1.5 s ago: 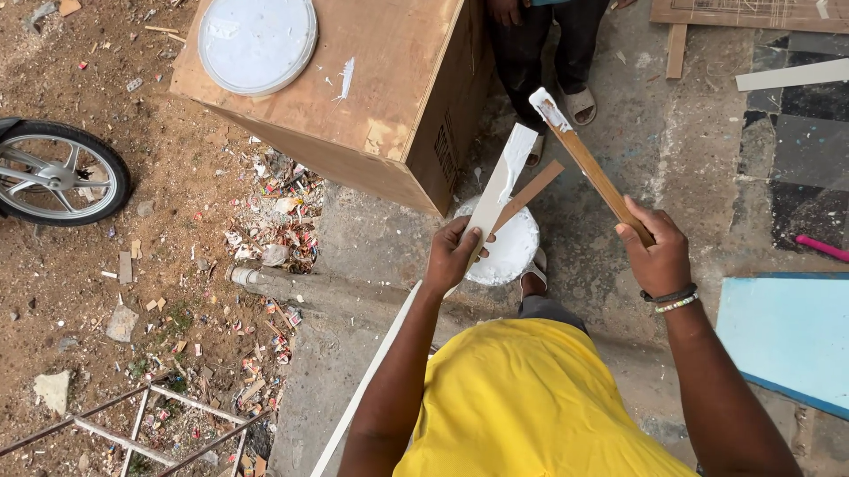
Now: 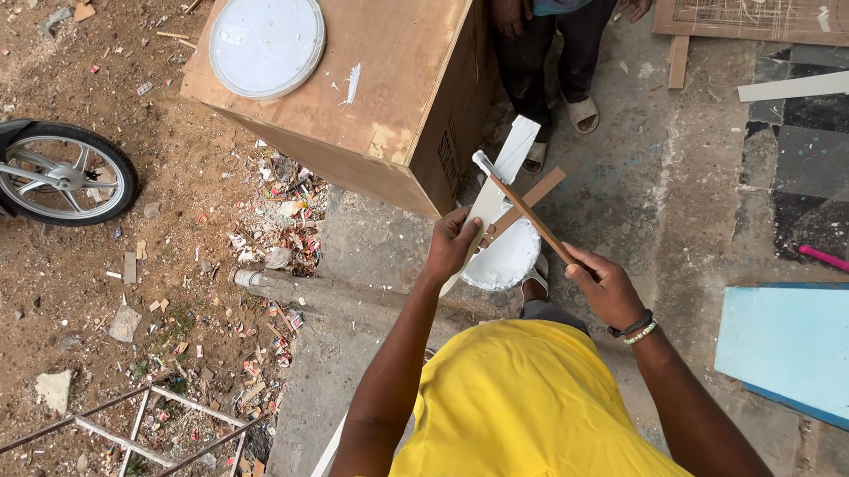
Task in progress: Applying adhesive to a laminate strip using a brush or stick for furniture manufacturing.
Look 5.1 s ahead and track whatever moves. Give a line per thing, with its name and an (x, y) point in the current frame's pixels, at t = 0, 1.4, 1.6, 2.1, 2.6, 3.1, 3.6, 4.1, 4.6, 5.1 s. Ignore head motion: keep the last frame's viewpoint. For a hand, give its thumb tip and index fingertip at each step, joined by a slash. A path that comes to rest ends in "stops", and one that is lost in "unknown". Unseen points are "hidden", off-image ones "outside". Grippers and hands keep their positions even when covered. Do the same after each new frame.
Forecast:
long white laminate strip: (454, 276) (468, 247) (470, 244) (471, 239) (472, 239) (454, 236) (469, 238) (473, 212) (450, 219) (440, 232)
wooden glue spreader stick: (541, 228) (556, 225) (566, 216) (568, 203) (560, 200) (562, 231) (537, 268) (530, 280) (536, 298) (520, 319)
left hand: (479, 219)/(489, 212) (493, 175)/(503, 174) (491, 174)/(500, 171) (497, 173)/(506, 175) (477, 241)/(481, 246) (446, 243)/(453, 251) (460, 246)/(462, 248) (465, 216)/(467, 219) (445, 218)/(450, 218) (435, 230)/(441, 233)
right hand: (569, 268)/(569, 241) (576, 264)/(578, 238) (584, 263)/(584, 237) (585, 245)/(586, 220) (581, 235)/(581, 214) (586, 262)/(589, 243) (549, 280)/(549, 275) (534, 290)/(541, 285) (543, 314)/(541, 311) (525, 325)/(514, 320)

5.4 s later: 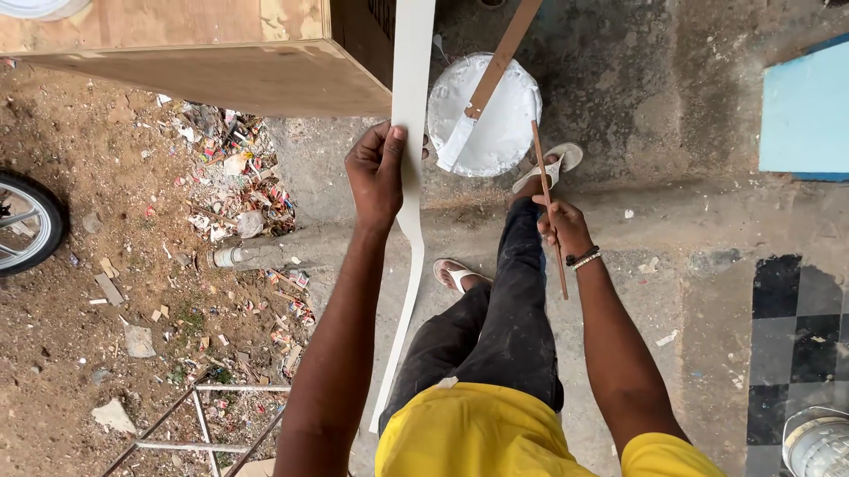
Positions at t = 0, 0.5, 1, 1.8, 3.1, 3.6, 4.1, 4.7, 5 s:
long white laminate strip: (409, 122) (420, 85) (446, 76) (450, 84) (460, 102) (459, 104) (458, 99) (428, 106) (431, 105)
wooden glue spreader stick: (547, 195) (578, 129) outside (587, 34) outside outside outside (522, 59) outside
left hand: (399, 129)/(408, 123) (410, 100)/(422, 103) (440, 100)/(447, 94) (443, 95)/(449, 92) (452, 118)/(459, 114) (452, 120)/(456, 115) (449, 113)/(454, 109) (420, 120)/(427, 115) (424, 129)/(430, 123)
right hand: (555, 203)/(536, 198) (598, 143)/(561, 147) outside (616, 45)/(594, 78) (622, 16)/outside outside outside (540, 87)/(533, 47) (613, 21)/outside

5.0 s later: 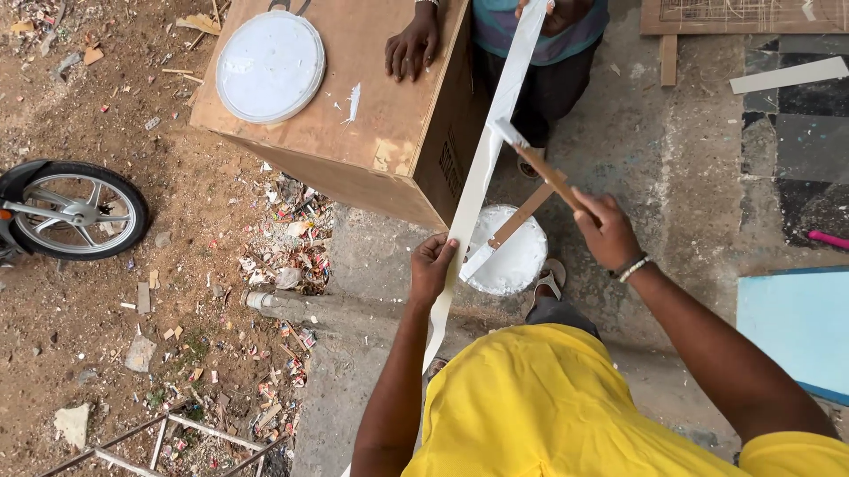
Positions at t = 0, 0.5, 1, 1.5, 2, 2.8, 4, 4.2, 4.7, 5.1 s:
long white laminate strip: (462, 229) (461, 246) (459, 260) (459, 269) (457, 280) (445, 295) (419, 340) (419, 334) (410, 336) (410, 346)
wooden glue spreader stick: (564, 192) (505, 207) (540, 247) (508, 235) (539, 266) (515, 326) (527, 302) (525, 273) (461, 307) (487, 342)
left hand: (453, 241)/(458, 239) (457, 260)/(459, 254) (452, 275)/(454, 273) (453, 284)/(456, 281) (452, 298)/(454, 295) (434, 310)/(439, 306) (410, 354)/(415, 350) (407, 354)/(411, 350) (396, 356)/(400, 352) (398, 354)/(404, 348)
right hand: (577, 214)/(576, 189) (522, 226)/(517, 200) (560, 272)/(557, 246) (520, 262)/(516, 237) (555, 289)/(552, 261) (525, 340)/(523, 313) (529, 309)/(527, 288) (527, 281)/(524, 258) (467, 330)/(469, 304) (486, 359)/(493, 334)

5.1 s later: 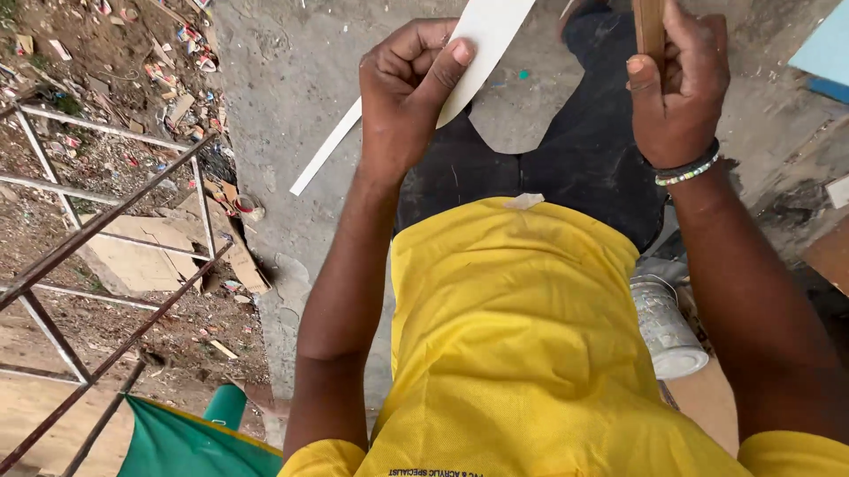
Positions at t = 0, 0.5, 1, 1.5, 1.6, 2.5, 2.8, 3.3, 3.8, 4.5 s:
long white laminate strip: (492, 24) outside (513, 11) outside outside outside outside (462, 5) (484, 63) (461, 101)
wooden glue spreader stick: (649, 27) outside outside (662, 109) outside (535, 167) outside (527, 111) (601, 154) (489, 276)
left hand: (464, 45)/(471, 28) (460, 79)/(466, 67) (451, 110)/(459, 97) (452, 127)/(460, 112) (457, 150)/(463, 135) (358, 160)/(369, 149) (368, 183)/(376, 172) (377, 192)/(385, 177) (402, 222)/(406, 208) (390, 237)/(393, 221)
right hand: (633, 69)/(668, 8) (818, 40)/outside (648, 49)/outside (669, 163)/(686, 106) (762, 87)/(800, 9) (563, 215)/(577, 167) (697, 20)/outside (538, 179)/(554, 132) (622, 211)/(636, 170) (518, 301)/(518, 283)

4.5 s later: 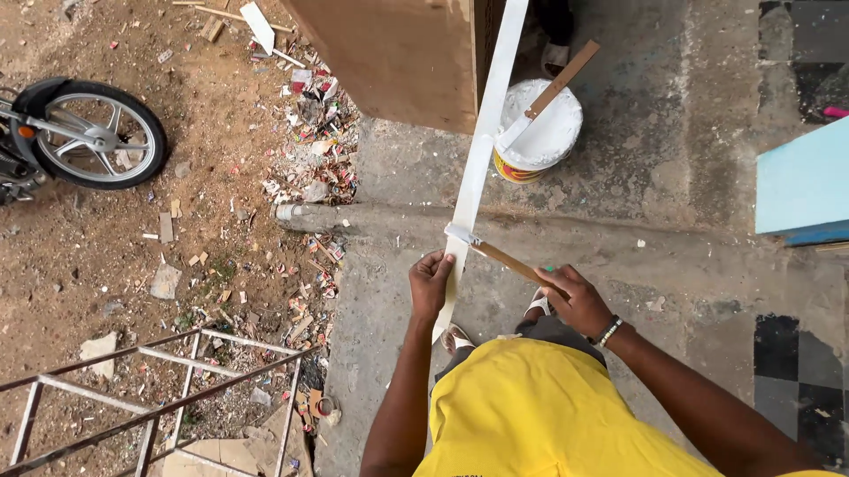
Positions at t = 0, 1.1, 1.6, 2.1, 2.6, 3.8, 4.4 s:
long white laminate strip: (476, 166) (479, 149) (488, 150) (490, 142) (494, 123) (476, 171) (494, 148)
wooden glue spreader stick: (517, 265) (603, 216) (572, 156) (567, 176) (581, 146) (519, 236) (543, 219)
left hand: (452, 257)/(454, 253) (435, 278)/(438, 279) (457, 294)/(457, 298) (456, 267)/(457, 272) (453, 264)/(456, 269) (441, 285)/(445, 284) (454, 282)/(456, 278)
right hand: (546, 288)/(538, 264) (611, 232)/(611, 222) (568, 154)/(568, 152) (567, 183)/(571, 179) (587, 146)/(574, 149) (538, 247)/(526, 261) (560, 257)/(554, 232)

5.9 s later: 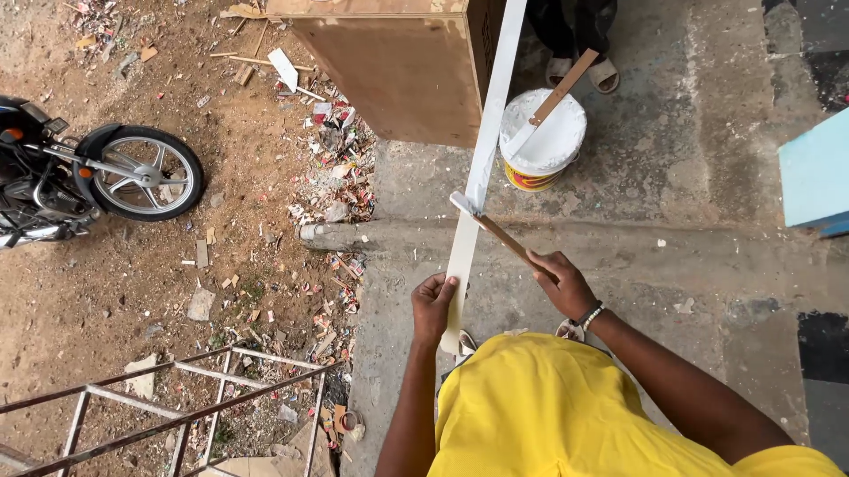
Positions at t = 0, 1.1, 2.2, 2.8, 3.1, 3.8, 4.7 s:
long white laminate strip: (482, 166) (476, 182) (453, 222) (457, 249) (454, 275) (449, 260) (401, 257)
wooden glue spreader stick: (513, 246) (514, 278) (479, 303) (511, 208) (460, 297) (501, 271) (454, 376)
left hand: (453, 280)/(457, 280) (450, 292)/(453, 289) (428, 326)/(432, 322) (434, 368)/(437, 365) (437, 390)/(441, 386) (419, 383)/(422, 378) (385, 366)/(387, 356)
right hand: (537, 277)/(530, 253) (538, 305)/(529, 280) (495, 333)/(493, 307) (532, 241)/(528, 219) (495, 322)/(486, 300) (522, 309)/(519, 285) (480, 402)/(472, 375)

